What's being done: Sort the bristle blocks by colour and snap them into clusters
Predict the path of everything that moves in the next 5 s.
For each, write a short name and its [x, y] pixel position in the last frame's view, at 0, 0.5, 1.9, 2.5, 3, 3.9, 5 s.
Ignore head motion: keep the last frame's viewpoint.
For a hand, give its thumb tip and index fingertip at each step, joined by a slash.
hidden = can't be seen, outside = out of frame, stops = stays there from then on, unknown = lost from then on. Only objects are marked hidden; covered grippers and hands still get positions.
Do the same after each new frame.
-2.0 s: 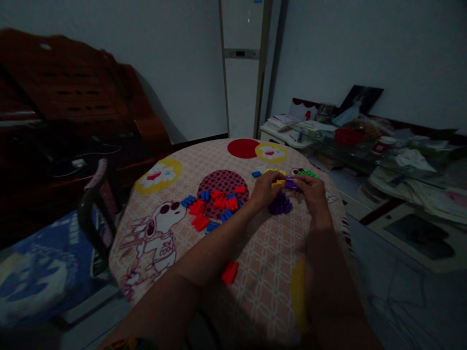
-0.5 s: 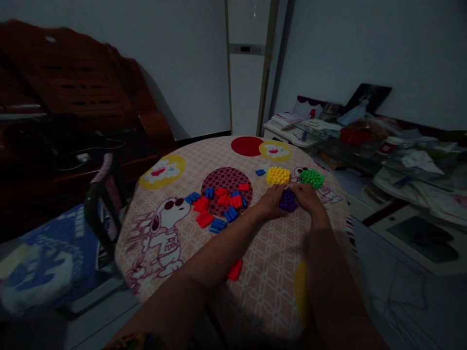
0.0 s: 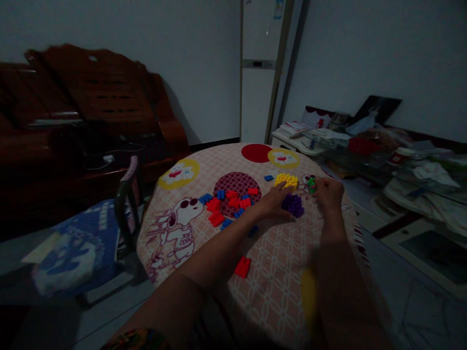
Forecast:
blue bristle block: [240, 215] [240, 215] [241, 210] [267, 215] [275, 216] [332, 206] [337, 212]
blue bristle block: [248, 203] [248, 203] [248, 203] [248, 203] [248, 203] [248, 203] [271, 205]
left hand: [291, 218]/[294, 188] [236, 199]/[239, 191] [240, 206]/[240, 200] [273, 219]/[275, 199] [275, 221]/[280, 202] [235, 200]/[238, 196] [262, 211]/[265, 204]
right hand: [314, 178]/[310, 186] [356, 245]/[356, 243] [313, 183]/[306, 182] [264, 212]/[266, 216] [274, 218]/[272, 217] [336, 201]/[339, 203] [280, 205]/[277, 204]

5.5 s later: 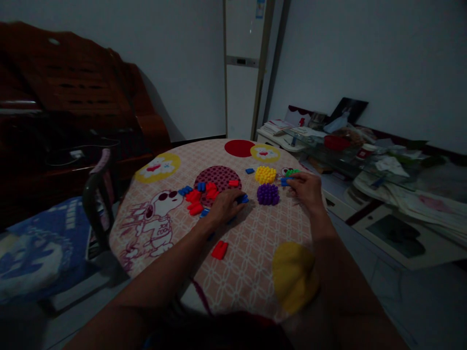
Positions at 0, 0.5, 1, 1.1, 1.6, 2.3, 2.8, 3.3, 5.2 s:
blue bristle block: [285, 181] [306, 194] [305, 196] [306, 195] [307, 194] hidden hidden hidden hidden
blue bristle block: [244, 199] [243, 200] [245, 200] [247, 200] [248, 204] [303, 196] hidden hidden hidden
blue bristle block: [228, 217] [228, 217] [228, 217] [228, 217] [228, 217] [228, 217] [228, 217] [237, 210] [305, 196]
left hand: [243, 204]/[246, 198] [244, 205]/[246, 198] [247, 206]/[248, 198] [248, 207]/[250, 197] [250, 209]/[252, 195] [245, 204]/[250, 194] [222, 189]/[225, 184] [237, 218]/[240, 209] [242, 186]/[245, 181]
right hand: [287, 180]/[287, 178] [308, 191]/[306, 189] [305, 187]/[304, 188] [292, 185]/[291, 189] [252, 202]/[254, 208] [300, 190]/[304, 192] [302, 183]/[303, 187] [273, 192]/[275, 199] [316, 177]/[314, 184]

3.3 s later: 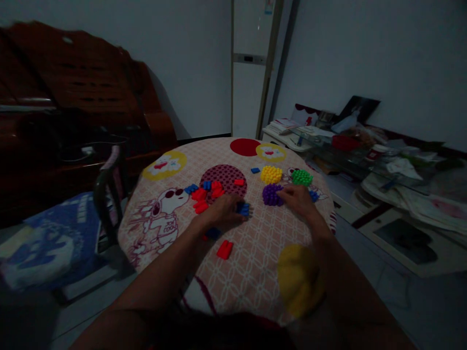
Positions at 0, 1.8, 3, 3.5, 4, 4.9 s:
blue bristle block: [243, 209] [313, 197] hidden hidden hidden hidden
blue bristle block: [255, 170] [255, 170] [264, 191] [305, 195] [306, 195] hidden
left hand: [242, 218]/[245, 208] [248, 185]/[251, 180] [267, 198]/[272, 185] [260, 195]/[265, 185] [247, 182]/[250, 175] [208, 186]/[212, 181]
right hand: [279, 192]/[282, 199] [325, 178]/[322, 185] [268, 192]/[272, 200] [308, 193]/[308, 191] [314, 199]/[307, 197] [307, 189]/[306, 190]

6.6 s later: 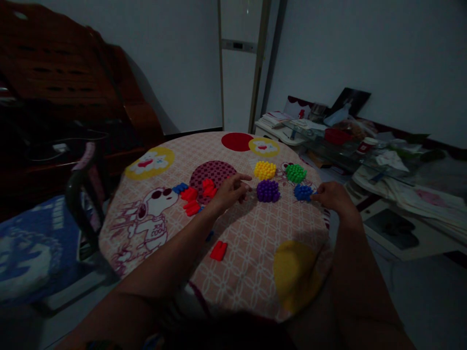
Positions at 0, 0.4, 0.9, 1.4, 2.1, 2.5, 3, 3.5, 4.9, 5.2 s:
blue bristle block: [209, 235] [209, 235] [209, 235] [233, 213] [255, 204] [291, 190] [302, 192] [302, 191] hidden hidden
blue bristle block: [204, 213] [204, 213] [204, 213] [204, 213] [204, 213] [204, 213] [204, 213] [204, 213] [295, 191] [298, 192]
red bristle block: [190, 233] [190, 233] [190, 233] [223, 226] [259, 214] [275, 208] stops
left hand: [251, 188]/[251, 180] [248, 187]/[248, 179] [208, 221]/[210, 218] [231, 217]/[232, 214] [261, 215]/[259, 206] [268, 219]/[266, 209] [263, 221]/[268, 213] [244, 217]/[249, 212] [293, 197]/[292, 187] [294, 199]/[293, 188]
right hand: [311, 197]/[316, 199] [308, 198]/[314, 201] [310, 180]/[311, 184] [283, 186]/[286, 190] [259, 202]/[261, 203] [295, 187]/[297, 188] [309, 196]/[305, 198] [309, 191]/[306, 192] [320, 189]/[316, 191] [320, 188]/[316, 189]

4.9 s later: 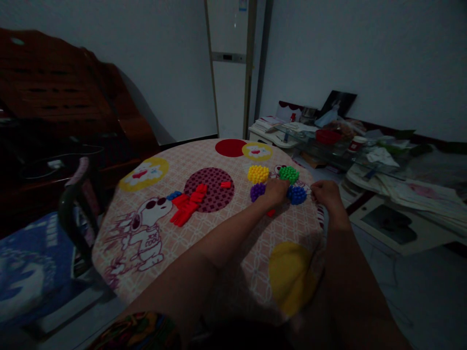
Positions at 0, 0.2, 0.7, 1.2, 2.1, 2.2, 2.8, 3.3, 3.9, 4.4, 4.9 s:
blue bristle block: [174, 195] [174, 195] [174, 195] [197, 195] [248, 194] [254, 199] [304, 196] [302, 197] [302, 197] hidden hidden
red bristle block: [271, 212] [271, 212] [271, 212] [271, 212] [271, 212] [271, 212] [271, 212] [271, 212] [271, 212] [271, 212] [259, 218]
left hand: [287, 199]/[285, 189] [288, 200]/[286, 190] [287, 199]/[289, 184] [196, 184]/[193, 180] [252, 201]/[253, 189] [259, 209]/[259, 194] [263, 209]/[265, 201] [290, 212]/[291, 189] [300, 213]/[296, 190] [229, 230]/[230, 221] [218, 217]/[221, 221]

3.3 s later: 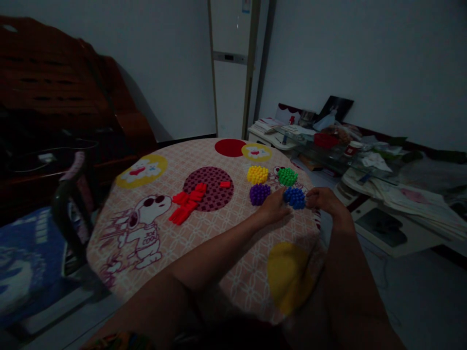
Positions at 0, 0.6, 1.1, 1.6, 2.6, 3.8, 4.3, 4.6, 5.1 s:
red bristle block: [268, 212] [268, 212] [268, 212] [258, 218] [244, 214] [266, 219] stops
red bristle block: hidden hidden hidden hidden hidden hidden [191, 208] [192, 202] [249, 215]
left hand: [289, 213]/[289, 191] [298, 214]/[294, 192] [229, 229]/[229, 220] [217, 217]/[219, 220] [246, 210]/[248, 202] [191, 202]/[190, 200] [192, 201]/[191, 201] [191, 193]/[191, 204] [249, 204]/[250, 210]
right hand: [306, 206]/[305, 198] [302, 210]/[300, 202] [290, 194]/[286, 194] [255, 222]/[260, 222] [246, 216]/[240, 212] [272, 220]/[278, 221] [274, 221]/[279, 221] [273, 221]/[278, 221] [272, 223]/[268, 218]

